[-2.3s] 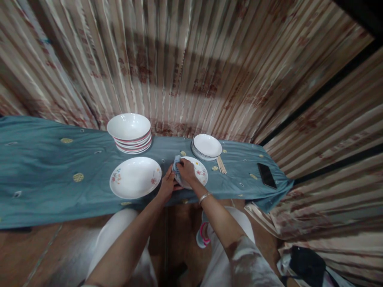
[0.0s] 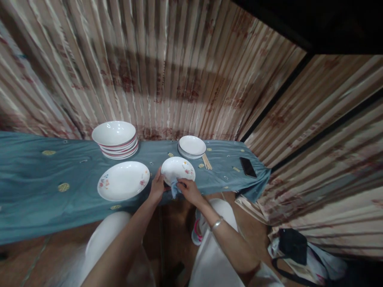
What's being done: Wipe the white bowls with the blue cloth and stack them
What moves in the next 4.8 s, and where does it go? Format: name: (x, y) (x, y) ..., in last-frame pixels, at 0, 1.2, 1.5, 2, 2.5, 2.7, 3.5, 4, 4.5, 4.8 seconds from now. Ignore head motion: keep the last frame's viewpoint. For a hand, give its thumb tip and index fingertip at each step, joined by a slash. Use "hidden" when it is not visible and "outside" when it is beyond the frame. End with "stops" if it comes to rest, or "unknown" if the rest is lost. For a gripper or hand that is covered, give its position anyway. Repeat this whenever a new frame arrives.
blue cloth: (174, 187) (184, 178) (174, 178) (177, 170) (182, 169) (184, 171) (195, 172) (201, 170) (196, 171) (180, 173)
right hand: (177, 184)/(173, 183) (187, 179)/(184, 174) (175, 188)/(168, 185) (167, 179)/(167, 175) (176, 178)/(176, 172) (181, 177)/(179, 180) (204, 167)/(197, 172) (213, 169)/(204, 171) (205, 170)/(199, 170) (184, 180)/(183, 170)

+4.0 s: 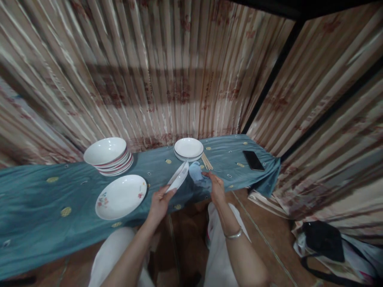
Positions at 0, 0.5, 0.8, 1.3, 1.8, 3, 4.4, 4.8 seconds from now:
blue cloth: (198, 174) (193, 176) (176, 181) (167, 179) (169, 176) (170, 173) (192, 180) (191, 182)
left hand: (176, 189)/(177, 187) (163, 180)/(168, 178) (162, 181)/(168, 178) (158, 187)/(162, 182) (157, 186)/(163, 179) (163, 186)/(164, 180) stops
right hand: (209, 171)/(202, 174) (201, 174)/(197, 174) (180, 188)/(179, 177) (161, 197)/(155, 187) (157, 186)/(154, 183) (167, 175)/(167, 169) (179, 189)/(188, 177) (177, 193)/(187, 181)

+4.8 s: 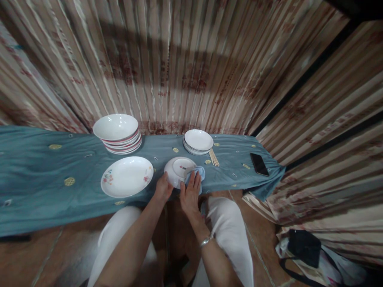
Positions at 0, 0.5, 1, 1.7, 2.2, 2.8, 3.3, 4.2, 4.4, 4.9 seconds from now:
blue cloth: (197, 174) (192, 178) (183, 180) (175, 173) (172, 168) (173, 159) (179, 156) (195, 169) (198, 171) (195, 179)
right hand: (182, 183)/(193, 172) (178, 190)/(189, 177) (177, 200)/(175, 183) (169, 187)/(162, 180) (167, 181)/(161, 174) (167, 168)/(165, 162) (173, 164)/(172, 157) (193, 169)/(195, 163) (192, 175)/(196, 167) (186, 189)/(194, 177)

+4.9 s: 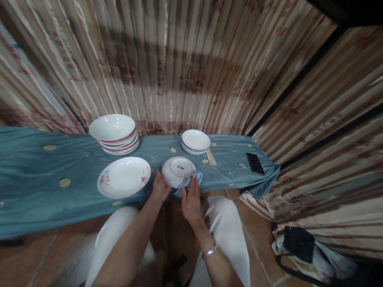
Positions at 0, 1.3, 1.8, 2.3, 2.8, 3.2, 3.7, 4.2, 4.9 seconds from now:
blue cloth: (192, 179) (174, 170) (171, 161) (181, 158) (189, 163) (192, 167) (189, 172) (183, 171) (178, 164)
right hand: (184, 188)/(191, 177) (168, 185)/(166, 174) (166, 171)/(165, 163) (173, 167)/(175, 158) (182, 172)/(185, 163) (183, 176)/(187, 166) (180, 181)/(184, 171) (174, 183)/(179, 172) (168, 176)/(172, 164)

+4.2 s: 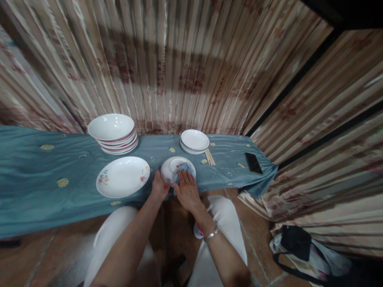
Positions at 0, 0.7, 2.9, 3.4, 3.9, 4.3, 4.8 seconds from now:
blue cloth: (183, 171) (177, 164) (177, 168) (174, 160) (184, 158) (190, 164) (190, 173)
right hand: (173, 183)/(178, 171) (167, 176)/(172, 164) (165, 185)/(168, 170) (164, 175)/(166, 162) (172, 169)/(178, 159) (178, 173)/(186, 163) (175, 186)/(188, 171)

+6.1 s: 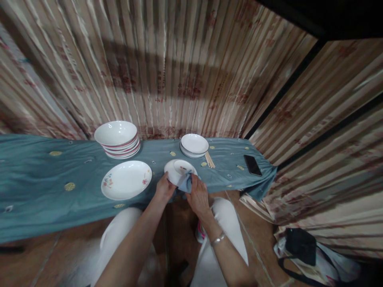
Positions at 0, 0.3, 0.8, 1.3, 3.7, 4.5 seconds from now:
small white floral bowl: (181, 173) (181, 172) (183, 166) hidden (195, 141) (195, 141)
blue cloth: (186, 182) (187, 185) (193, 175) hidden hidden (204, 154)
left hand: (169, 172)/(170, 166) (170, 171)/(171, 166) (171, 166)/(177, 164) (171, 174)/(170, 173) (184, 143)/(184, 144) (185, 145)/(182, 143)
right hand: (190, 189)/(190, 174) (191, 190)/(191, 175) (199, 174)/(196, 168) unknown

